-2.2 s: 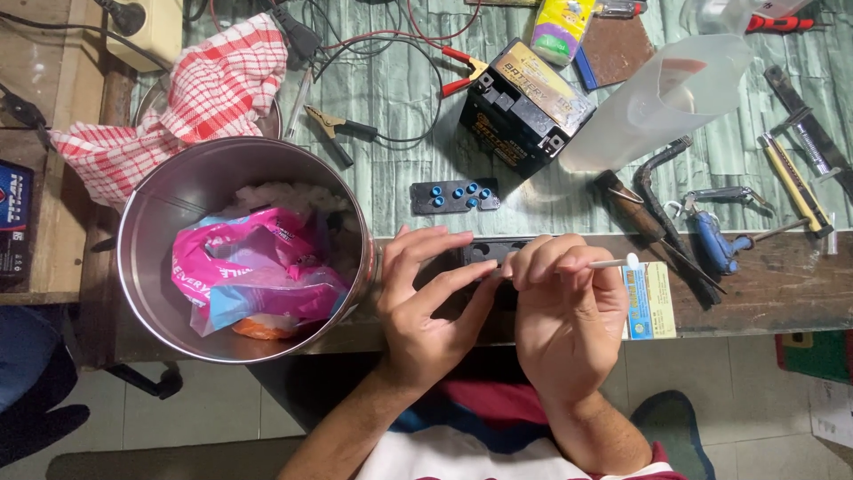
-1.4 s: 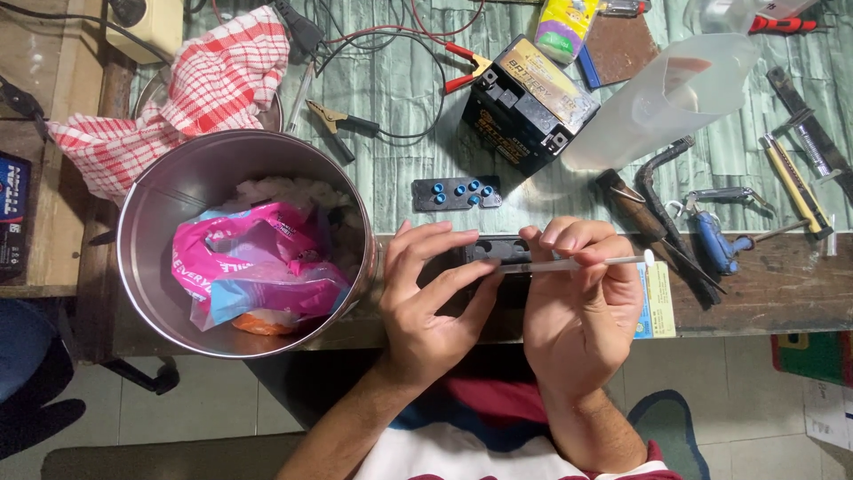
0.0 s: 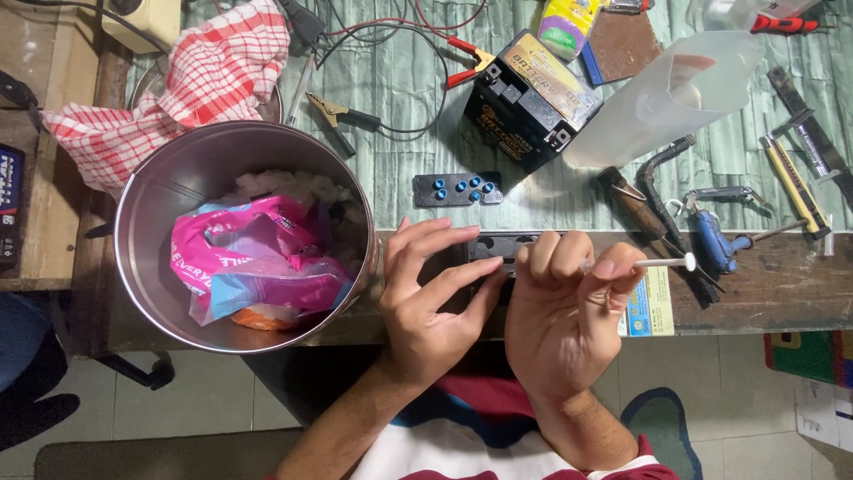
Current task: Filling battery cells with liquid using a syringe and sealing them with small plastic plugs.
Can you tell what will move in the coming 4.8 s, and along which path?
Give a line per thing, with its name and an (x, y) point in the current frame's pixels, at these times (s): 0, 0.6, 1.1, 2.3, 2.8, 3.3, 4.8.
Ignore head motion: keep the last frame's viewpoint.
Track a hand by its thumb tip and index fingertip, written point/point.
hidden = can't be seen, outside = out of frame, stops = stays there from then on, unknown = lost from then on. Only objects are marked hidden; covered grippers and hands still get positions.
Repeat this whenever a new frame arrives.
thin plastic syringe with white plunger: (586, 265) (604, 265) (601, 264) (646, 273) (640, 280) (335, 330) (337, 287)
left hand: (499, 265)/(500, 264) (498, 265)/(499, 264) (502, 263)/(493, 259) (507, 294)/(475, 251) (349, 384)/(185, 458) (349, 322)/(160, 263) (344, 306)/(165, 261)
right hand: (603, 272)/(593, 287) (626, 270)/(606, 274) (608, 270)/(595, 261) (681, 280)/(640, 304) (692, 366)/(706, 346) unknown

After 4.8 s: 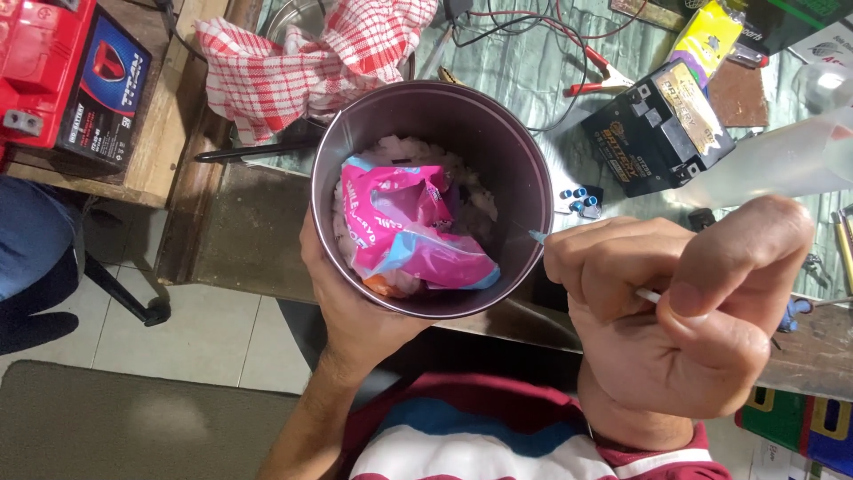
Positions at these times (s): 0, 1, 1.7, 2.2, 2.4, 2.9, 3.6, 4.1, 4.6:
thin plastic syringe with white plunger: (613, 277) (628, 214) (614, 262) (676, 276) (843, 280) (804, 293) (757, 286) (755, 274) (757, 269)
left hand: (459, 288)/(317, 205) (458, 280)/(315, 205) (453, 278)/(317, 209) (477, 301)/(320, 210) (447, 323)/(312, 211) (611, 344)/(602, 293) (627, 324)/(603, 245) (616, 325)/(597, 241) (612, 325)/(596, 240)
right hand: (674, 311)/(702, 285) (719, 235)/(597, 224) (702, 300)/(640, 301) (846, 352)/(682, 317) outside outside/(830, 316) (809, 293)/(778, 308) (799, 280)/(801, 282) (817, 273)/(806, 282)

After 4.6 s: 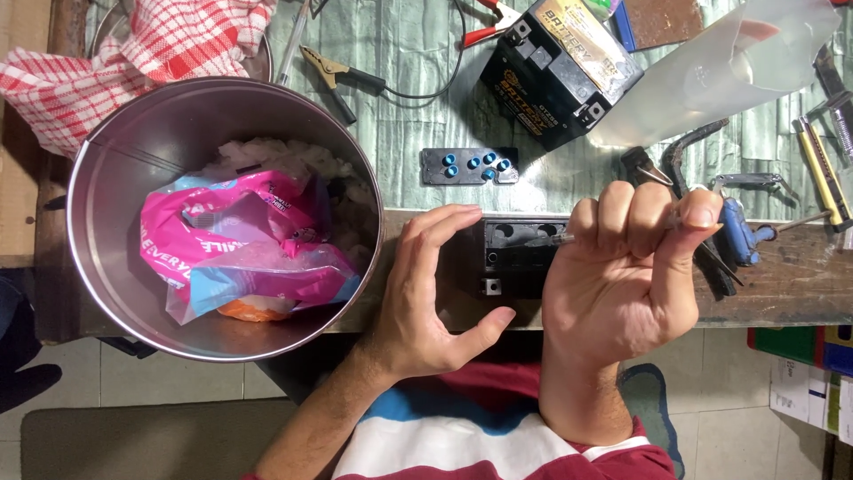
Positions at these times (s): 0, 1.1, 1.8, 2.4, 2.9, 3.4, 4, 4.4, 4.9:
right hand: (696, 220)/(683, 234) (696, 230)/(669, 244) (719, 236)/(708, 240) (722, 229)/(701, 243) (725, 231)/(698, 233) (729, 232)/(702, 230) (723, 223)/(693, 232) (711, 206)/(681, 208) (719, 215)/(688, 202)

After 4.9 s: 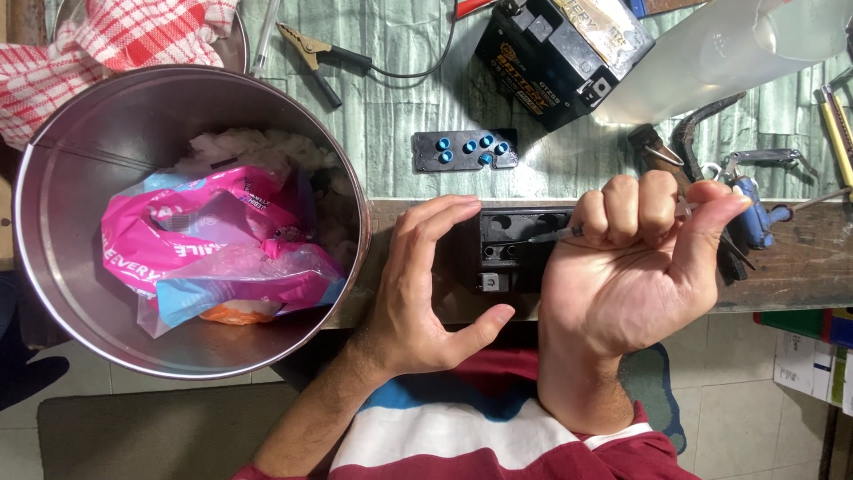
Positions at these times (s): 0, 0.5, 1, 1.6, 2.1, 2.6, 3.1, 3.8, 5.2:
thin plastic syringe with white plunger: (640, 219) (642, 217) (646, 220) (648, 222) (646, 224) (648, 225) (648, 224) (659, 228) (675, 240)
right hand: (737, 207)/(702, 193) (709, 207)/(709, 206) (721, 210)/(709, 215) (734, 212)/(729, 204) (724, 218)/(708, 223) (727, 215)/(707, 206) (737, 217)/(707, 217) (743, 229)/(704, 224) (749, 243)/(712, 247)

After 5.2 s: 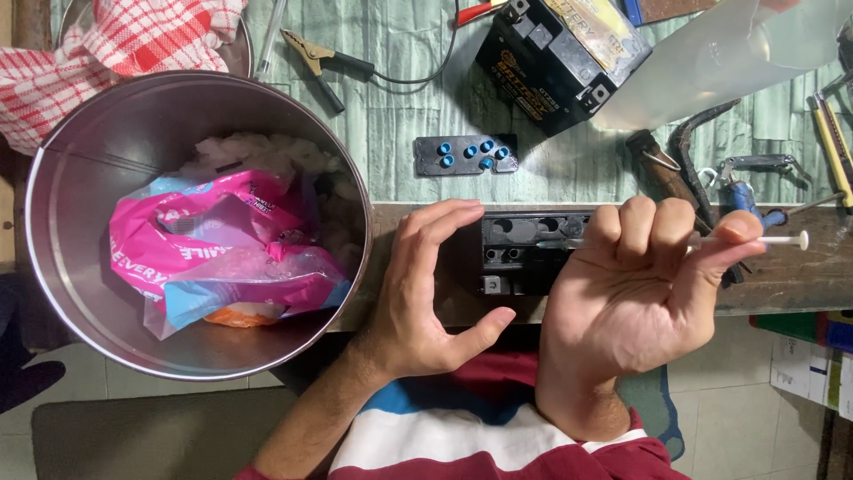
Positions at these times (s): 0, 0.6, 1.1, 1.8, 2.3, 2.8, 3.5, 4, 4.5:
thin plastic syringe with white plunger: (673, 243) (694, 242) (714, 250) (725, 246) (746, 254) (756, 252) (817, 268) (848, 280) (848, 293)
right hand: (745, 245)/(709, 249) (776, 251)/(748, 233) (790, 266)/(750, 252) (795, 254)/(771, 234) (820, 277)/(805, 251) (838, 273)/(827, 243) outside/(837, 285) outside outside

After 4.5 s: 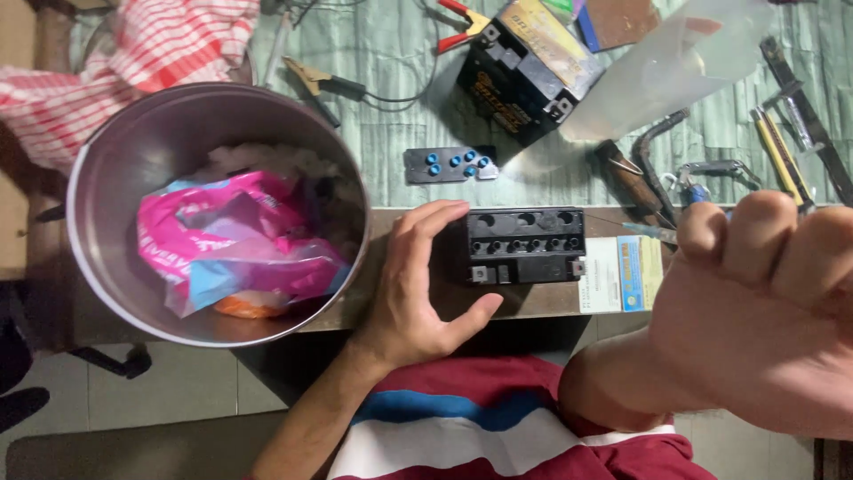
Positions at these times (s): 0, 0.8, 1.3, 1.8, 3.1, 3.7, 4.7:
thin plastic syringe with white plunger: (773, 253) (353, 311) (362, 283) (362, 260) (355, 264) (661, 191) (571, 232)
left hand: (497, 297)/(464, 211) (478, 311)/(453, 211) (471, 313)/(450, 234) (471, 313)/(453, 219) (460, 296)/(423, 216) (476, 285)/(465, 205) (478, 280)/(463, 200)
right hand: outside/(831, 313) (352, 402)/(469, 342) (405, 321)/(450, 307) (379, 363)/(415, 311) (412, 292)/(421, 287) (756, 220)/(716, 191) (618, 240)/(581, 257)

